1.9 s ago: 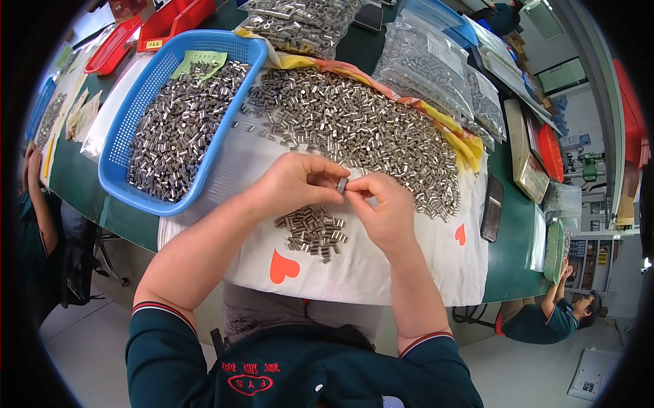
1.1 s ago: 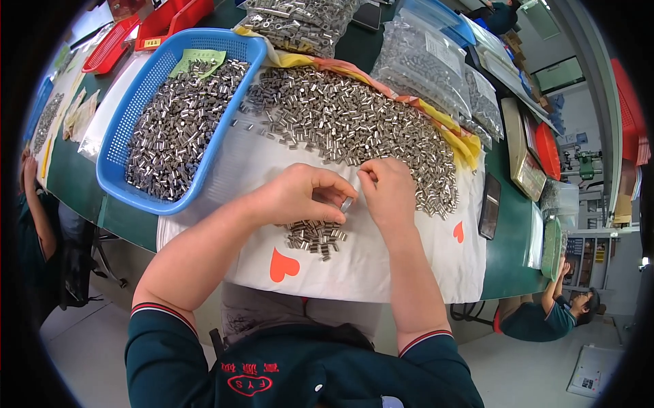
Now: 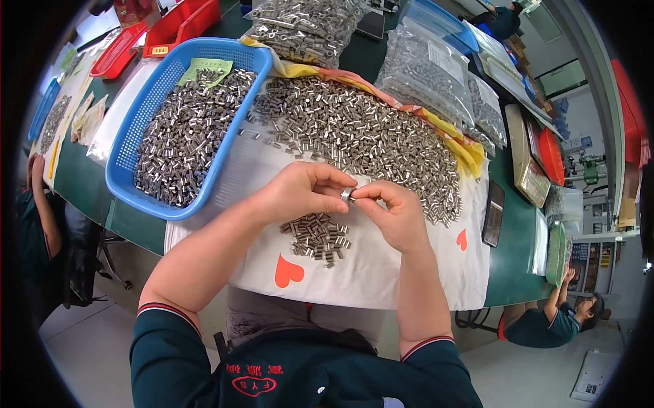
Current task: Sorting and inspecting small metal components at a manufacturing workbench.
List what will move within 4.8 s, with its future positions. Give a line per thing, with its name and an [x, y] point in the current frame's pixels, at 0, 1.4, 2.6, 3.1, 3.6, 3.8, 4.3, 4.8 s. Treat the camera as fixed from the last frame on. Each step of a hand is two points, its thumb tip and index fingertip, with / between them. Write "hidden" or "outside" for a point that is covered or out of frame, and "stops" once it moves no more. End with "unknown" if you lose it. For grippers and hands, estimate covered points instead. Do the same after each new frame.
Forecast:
round metal ring gauge: [347, 194] [346, 185] [338, 178] [408, 217] [453, 244] [453, 244] [453, 244] [449, 253]
left hand: [343, 207]/[351, 184] [341, 197]/[350, 175] [333, 183]/[340, 164] [426, 220]/[428, 211] [453, 251]/[462, 240] [454, 249]/[465, 242] [458, 254]/[467, 249] [456, 268]/[463, 259]
right hand: [356, 203]/[358, 194] [358, 194]/[358, 187] [353, 196]/[357, 172] [428, 235]/[443, 225] [464, 246]/[462, 236] [460, 240]/[457, 233] [455, 238]/[451, 232] [450, 238]/[443, 230]

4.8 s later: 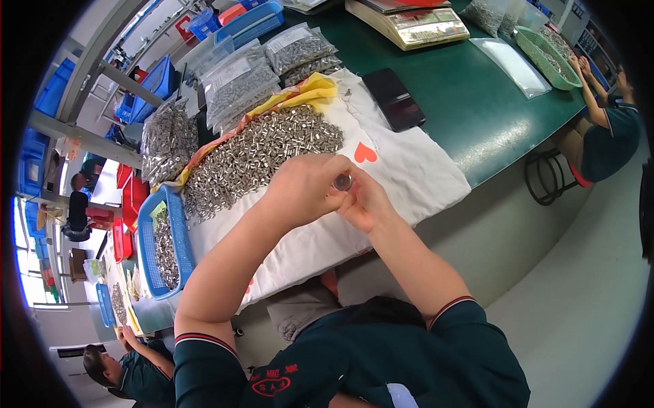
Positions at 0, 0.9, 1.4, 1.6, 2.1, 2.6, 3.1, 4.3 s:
round metal ring gauge: [343, 182] [332, 160] [335, 165] [331, 160] [320, 158] [244, 192] [261, 230] [242, 212]
small metal sleeve: hidden hidden [338, 169] [336, 166] [326, 163] hidden hidden hidden
left hand: [342, 193]/[340, 180] [326, 173]/[331, 148] [331, 176]/[335, 157] [327, 169]/[333, 153] [314, 161]/[320, 150] [245, 201]/[243, 183] [259, 240]/[263, 223] [241, 222]/[241, 206]
right hand: [352, 165]/[333, 167] [338, 166]/[335, 159] [340, 172]/[342, 169] [340, 167]/[342, 164] [332, 165]/[331, 161] [354, 88]/[355, 84] [289, 186]/[288, 183] [244, 213]/[242, 209]

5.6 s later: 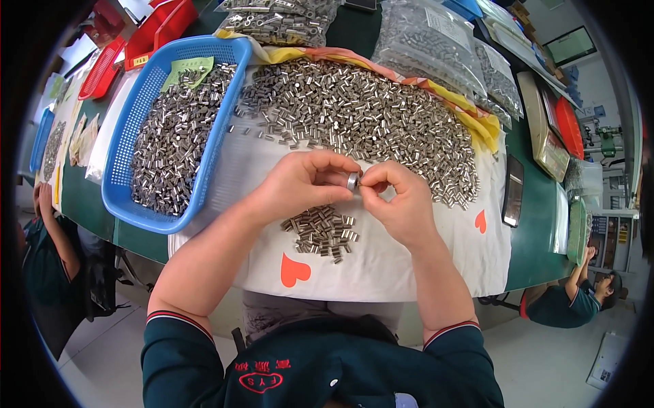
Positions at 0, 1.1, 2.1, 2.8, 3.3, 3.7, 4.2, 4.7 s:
round metal ring gauge: [353, 182] [357, 206] [355, 178] [368, 200] [368, 211] [368, 207] [376, 175] [357, 169]
left hand: [346, 194]/[355, 169] [347, 219]/[360, 195] [348, 191]/[357, 168] [357, 215]/[369, 192] [357, 227]/[370, 204] [359, 223]/[372, 202] [366, 187]/[374, 163] [352, 185]/[359, 160]
right hand: [363, 190]/[367, 185] [382, 168]/[384, 162] [366, 188]/[367, 181] [377, 175]/[379, 166] [374, 161]/[375, 156] [385, 160]/[382, 152] [387, 180]/[388, 173] [366, 179]/[369, 173]

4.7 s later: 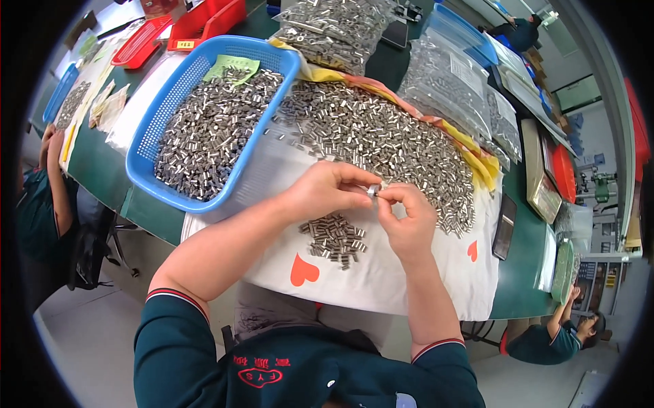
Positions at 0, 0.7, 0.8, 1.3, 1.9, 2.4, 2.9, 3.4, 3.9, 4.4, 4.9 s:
round metal ring gauge: [373, 190] [368, 197] [370, 201] [371, 222] [369, 193] [366, 197] [368, 230] [367, 198] [367, 200] [373, 225] [367, 204]
small metal sleeve: hidden hidden hidden [393, 189] [375, 196] [372, 199] hidden hidden hidden hidden hidden
small metal sleeve: hidden hidden hidden hidden hidden hidden [401, 194] [387, 194] hidden hidden hidden
left hand: [367, 203]/[376, 182] [364, 209]/[372, 188] [366, 212]/[374, 192] [362, 235]/[378, 213] [364, 205]/[373, 185] [362, 207]/[370, 188] [362, 242]/[375, 220] [359, 212]/[371, 192] [362, 211]/[369, 191] [367, 238]/[377, 217] [363, 219]/[372, 199]
right hand: [380, 200]/[384, 195] [376, 207]/[380, 202] [377, 212]/[381, 204] [400, 196]/[401, 189] [383, 202]/[382, 196] [379, 205]/[381, 200] [404, 201]/[404, 193] [389, 201]/[392, 198] [374, 208]/[379, 203] [397, 194]/[399, 187] [384, 196]/[387, 192]

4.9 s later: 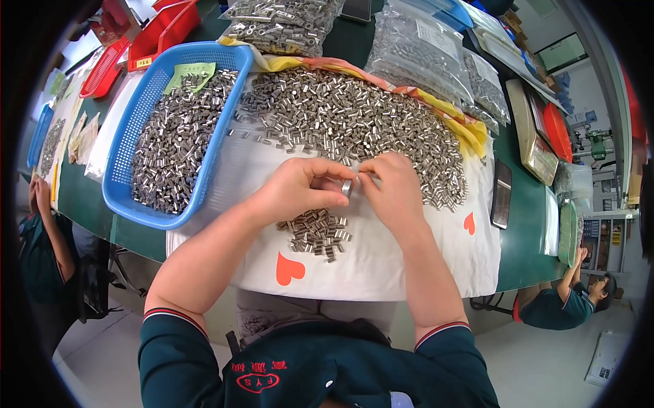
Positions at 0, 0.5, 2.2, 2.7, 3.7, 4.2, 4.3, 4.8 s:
left hand: [344, 204]/[352, 182] [342, 194]/[351, 170] [342, 193]/[351, 170] [338, 197]/[347, 174] [338, 199]/[349, 177] [342, 194]/[344, 172] stops
right hand: [366, 177]/[368, 172] [361, 189]/[361, 183] [359, 188]/[358, 181] [357, 192]/[357, 187] [354, 192]/[353, 189] [351, 189]/[350, 183] stops

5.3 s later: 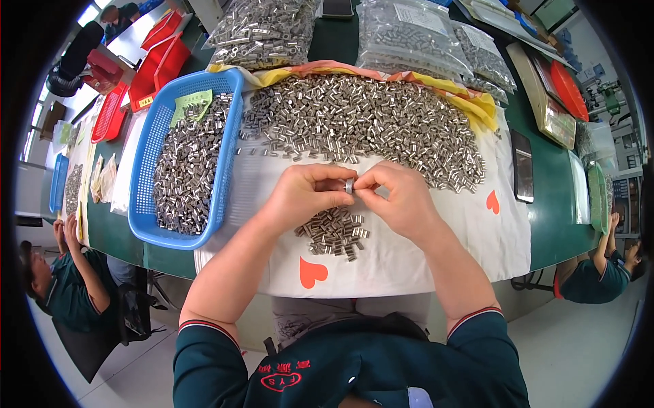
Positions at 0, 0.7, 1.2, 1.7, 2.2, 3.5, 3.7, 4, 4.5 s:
round metal ring gauge: [349, 186] [352, 186] [347, 190] [351, 199] [361, 208] [352, 180] [352, 183] [354, 183] [356, 188]
left hand: [349, 198]/[352, 174] [351, 198]/[355, 175] [348, 204]/[351, 182] [349, 211]/[355, 190] [355, 222]/[362, 199] [350, 191]/[354, 167] [351, 194]/[356, 172] [351, 197]/[356, 175] [355, 200]/[359, 178]
right hand: [362, 191]/[362, 185] [363, 192]/[361, 186] [364, 196]/[365, 187] [507, 132]/[507, 130] [498, 148]/[495, 141] [370, 184]/[366, 176] [366, 188]/[363, 180] [367, 191]/[368, 185] [369, 192]/[369, 182]

